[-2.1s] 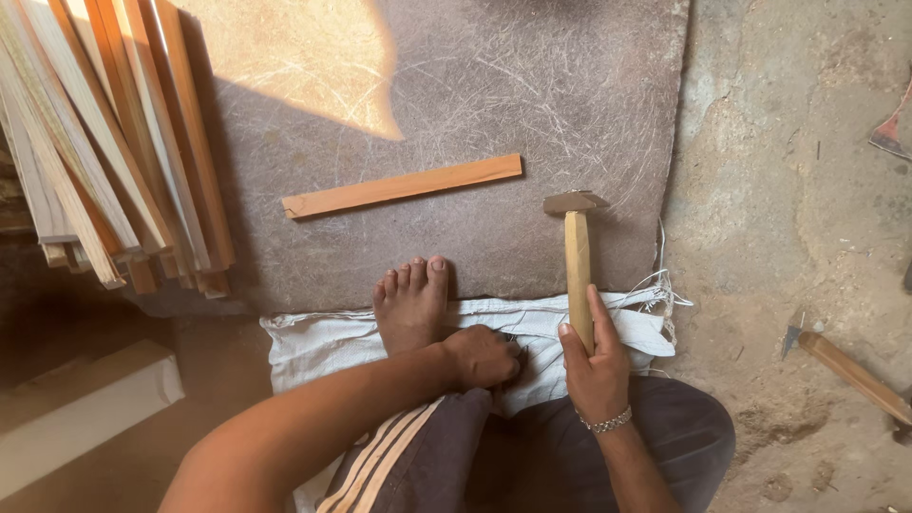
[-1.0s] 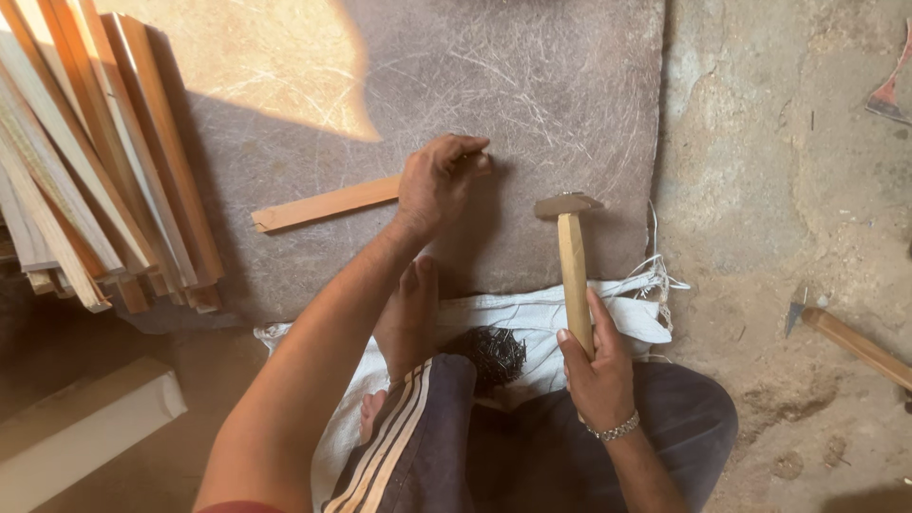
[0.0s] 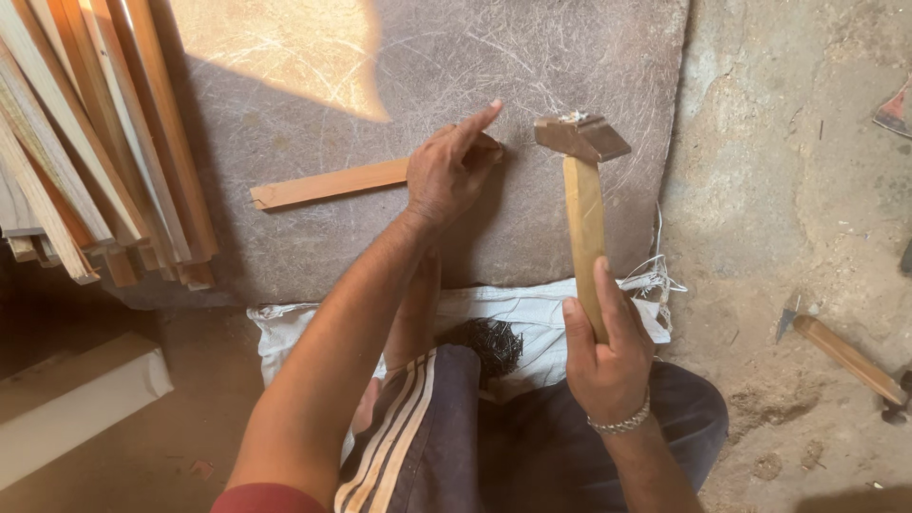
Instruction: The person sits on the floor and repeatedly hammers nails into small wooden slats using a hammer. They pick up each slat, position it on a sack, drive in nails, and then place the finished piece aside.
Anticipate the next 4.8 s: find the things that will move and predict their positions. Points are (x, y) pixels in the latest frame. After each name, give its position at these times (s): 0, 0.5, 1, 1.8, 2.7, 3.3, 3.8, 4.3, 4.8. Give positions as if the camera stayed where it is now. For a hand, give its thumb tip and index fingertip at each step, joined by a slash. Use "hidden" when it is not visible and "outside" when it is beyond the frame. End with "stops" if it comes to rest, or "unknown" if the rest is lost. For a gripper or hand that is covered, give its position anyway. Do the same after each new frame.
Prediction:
cross-peen hammer with pale handle: hidden hidden (561, 224) (631, 287) (581, 275) (597, 270) (637, 267) (692, 270) (721, 298)
wooden slat: (373, 177) (378, 166) (373, 177) (908, 130) stops
wooden slat with reddish grain: (174, 128) (174, 128) (174, 128) (174, 128) (116, 70) (181, 70) (426, 164) (441, 165) (441, 165)
left hand: (499, 154)/(496, 111) (484, 150)/(469, 81) (457, 165)/(449, 119) (670, 188)/(648, 129) (127, 114)/(87, 97) (169, 83)/(181, 58) (406, 169)/(421, 145) (487, 363)/(499, 353) (480, 362)/(490, 358)
right hand: (571, 303)/(601, 262) (615, 313)/(675, 303) (555, 324)/(588, 278) (547, 309)/(557, 269) (547, 305)/(555, 263) (551, 309)/(562, 268) (568, 321)/(587, 280) (571, 309)/(578, 307) (597, 292)/(633, 295)

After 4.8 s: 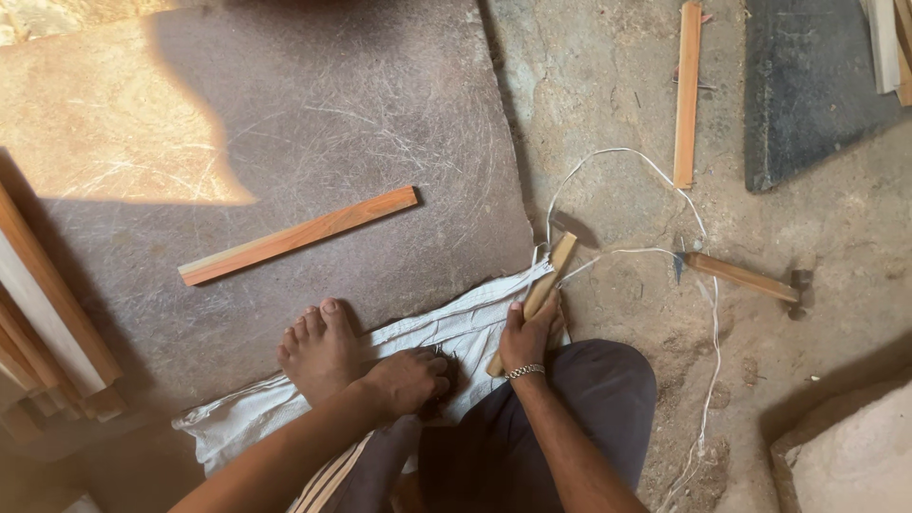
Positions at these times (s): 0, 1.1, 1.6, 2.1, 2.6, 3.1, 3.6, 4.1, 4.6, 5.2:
ball-peen hammer with brown handle: (750, 279) hidden (478, 300) (457, 301) (420, 243) (444, 260) (417, 248) (482, 302) (480, 294) (429, 261)
wooden slat with reddish grain: (299, 235) (299, 235) (301, 234) (295, 231) (292, 240) (306, 239) (303, 245) (358, 178) (319, 234) (299, 253)
left hand: (425, 398)/(433, 392) (392, 222)/(393, 225) (417, 192)/(420, 187) (415, 195)/(417, 190) (408, 205)/(393, 149) (393, 210)/(376, 146) (385, 200)/(378, 152) (407, 170)/(385, 143) (230, 264)/(161, 267) (442, 394)/(444, 388)
right hand: (513, 299)/(546, 291) (774, 348)/(781, 339) (487, 354)/(482, 345) (469, 352)/(478, 339) (448, 285)/(481, 249) (466, 300)/(492, 274) (447, 289)/(476, 267) (494, 332)/(502, 335) (493, 326)/(502, 331) (460, 301)/(474, 297)

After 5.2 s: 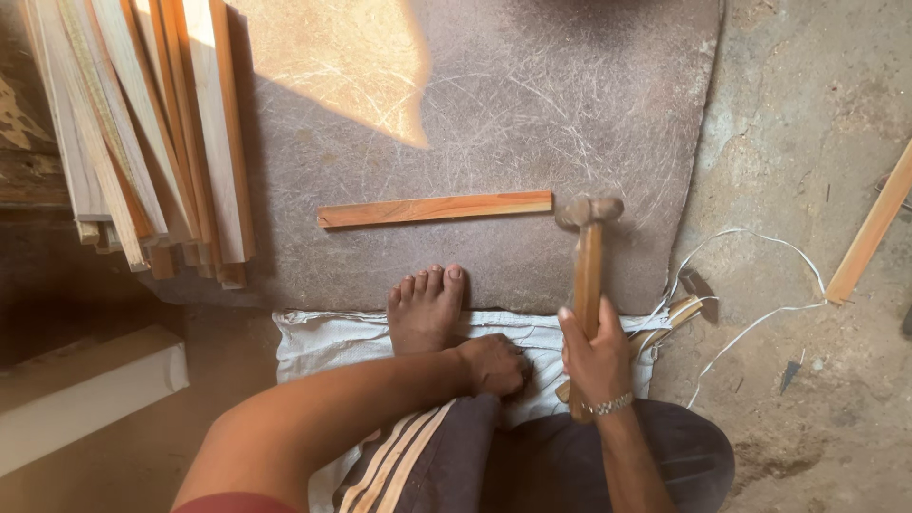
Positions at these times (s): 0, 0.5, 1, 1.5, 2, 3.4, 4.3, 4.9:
cross-peen hammer with pale handle: (658, 326) (658, 326) (658, 326) (658, 326) (658, 326) (658, 326) (658, 326) (642, 317)
ball-peen hammer with brown handle: (587, 274) (592, 308) (591, 308) (592, 307) (613, 273) (540, 317) (524, 268) (277, 460)
wooden slat with reddish grain: (435, 208) (435, 208) (430, 208) (431, 205) (422, 209) (594, 168) hidden hidden
left hand: (497, 389)/(499, 384) (535, 299)/(541, 294) (543, 190)/(543, 187) (543, 195)/(543, 189) (536, 199)/(541, 149) (581, 169)/(568, 167) (560, 297)/(539, 233) (446, 295)/(450, 262)
right hand: (562, 314)/(573, 315) (565, 343)/(572, 343) (565, 340)/(570, 339) (564, 339)/(569, 337) (577, 312)/(609, 284) (533, 360)/(527, 343) (500, 356)/(537, 296) (602, 332)/(633, 325)

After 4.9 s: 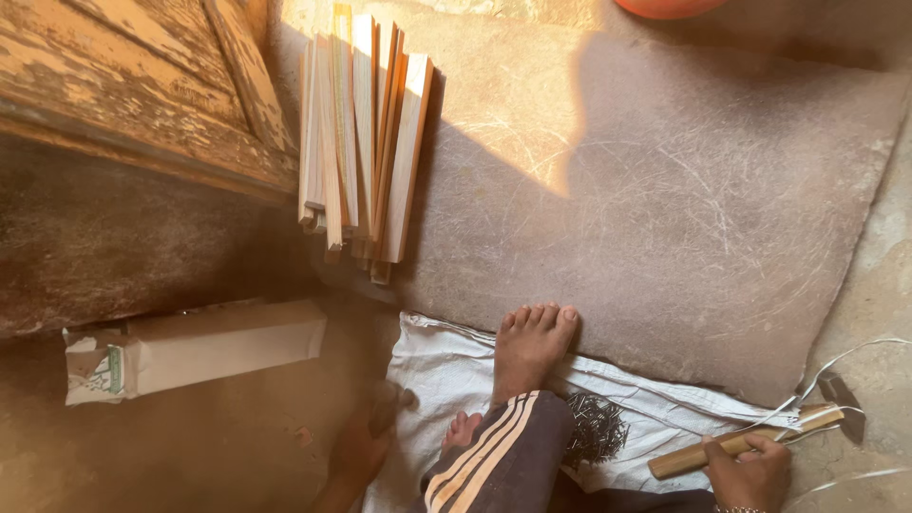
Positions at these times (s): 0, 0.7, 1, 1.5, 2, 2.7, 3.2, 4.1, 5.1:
cross-peen hammer with pale handle: (762, 437) outside outside outside outside outside outside outside (722, 424)
ball-peen hammer with brown handle: (373, 427) (401, 370) stops
wooden slat: (408, 157) (423, 155) (410, 128) (600, 220) (655, 242) (692, 240) (692, 240) (692, 240) (651, 238)
white string: (862, 346) (862, 346) outside outside outside outside outside outside outside
left hand: (555, 336)/(567, 306) (437, 187)/(416, 162) (552, 285)/(533, 274) (575, 233)/(563, 227) (632, 258)/(650, 239) (860, 492)/(811, 502) outside (591, 492)/(604, 491) (600, 275)/(603, 248)
right hand: (709, 439)/(749, 445) (765, 439)/(809, 430) outside outside outside outside outside outside (694, 455)/(689, 440)

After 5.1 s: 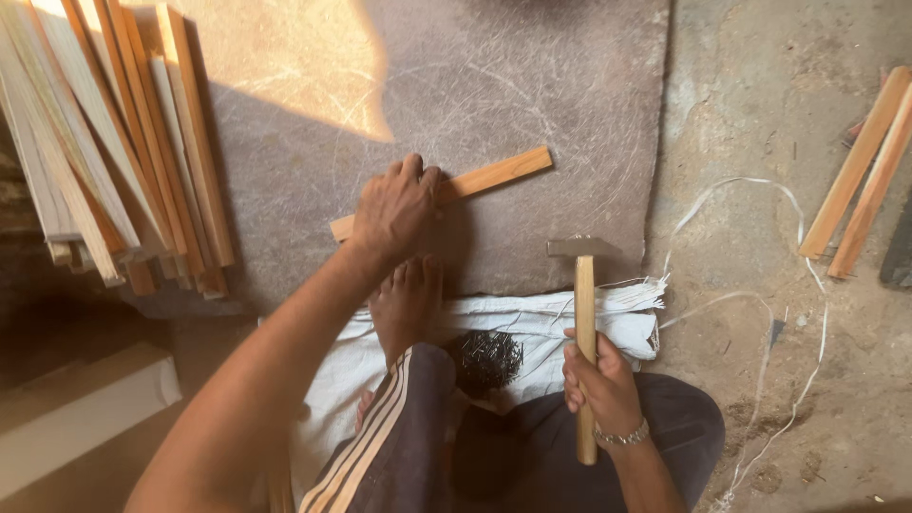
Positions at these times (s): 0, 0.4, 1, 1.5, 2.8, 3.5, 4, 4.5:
cross-peen hammer with pale handle: (584, 313) (573, 299) (560, 242) (571, 297) (617, 258) (555, 238) (588, 281) (579, 287)
wooden slat: (442, 192) (395, 198) (395, 198) (395, 198) (379, 200) (383, 200) (487, 114) (382, 212)
left hand: (439, 215)/(432, 185) (443, 305)/(483, 283) (488, 385)/(508, 371) (478, 217)/(480, 210) (502, 190)/(498, 132) (477, 193)/(489, 129) (541, 114)/(508, 60) (325, 220)/(270, 202)
right hand: (570, 351)/(563, 336) (565, 338)/(548, 319) (540, 302)/(566, 269) (580, 349)/(550, 325) (576, 338)/(620, 298) (543, 317)/(579, 282) (563, 354)/(596, 321) (557, 349)/(588, 318)

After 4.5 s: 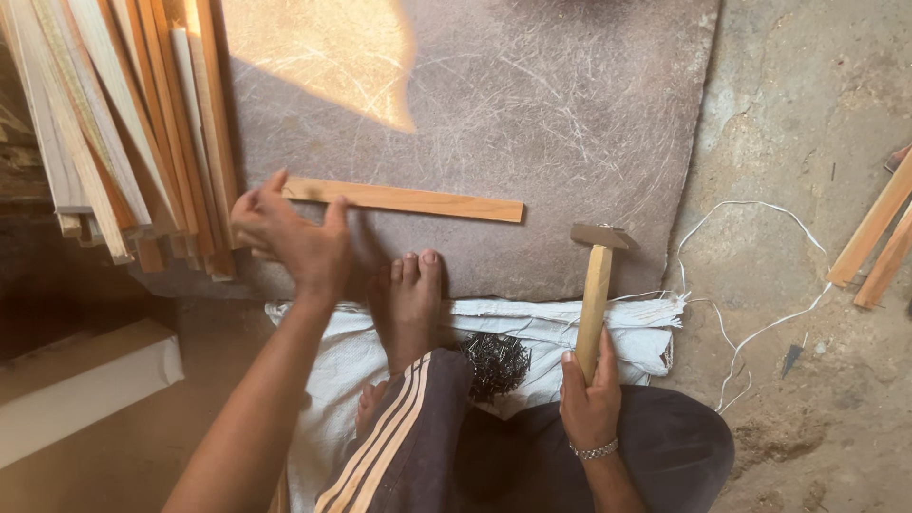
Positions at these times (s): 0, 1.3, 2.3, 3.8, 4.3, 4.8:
cross-peen hammer with pale handle: (596, 292) (594, 276) (596, 286) (594, 237) (593, 255) (559, 302)
wooden slat: (402, 200) (412, 191) (407, 191) (405, 192) (399, 193) (469, 148)
left hand: (343, 203)/(289, 180) (522, 391)/(526, 378) (530, 188)/(534, 180) (523, 196)/(523, 138) (494, 196)/(503, 136) (481, 164)/(473, 158)
right hand: (568, 353)/(601, 324) (568, 342)/(601, 305) (565, 348)/(602, 316) (585, 330)/(618, 295) (561, 327)/(605, 298) (539, 364)/(561, 333)

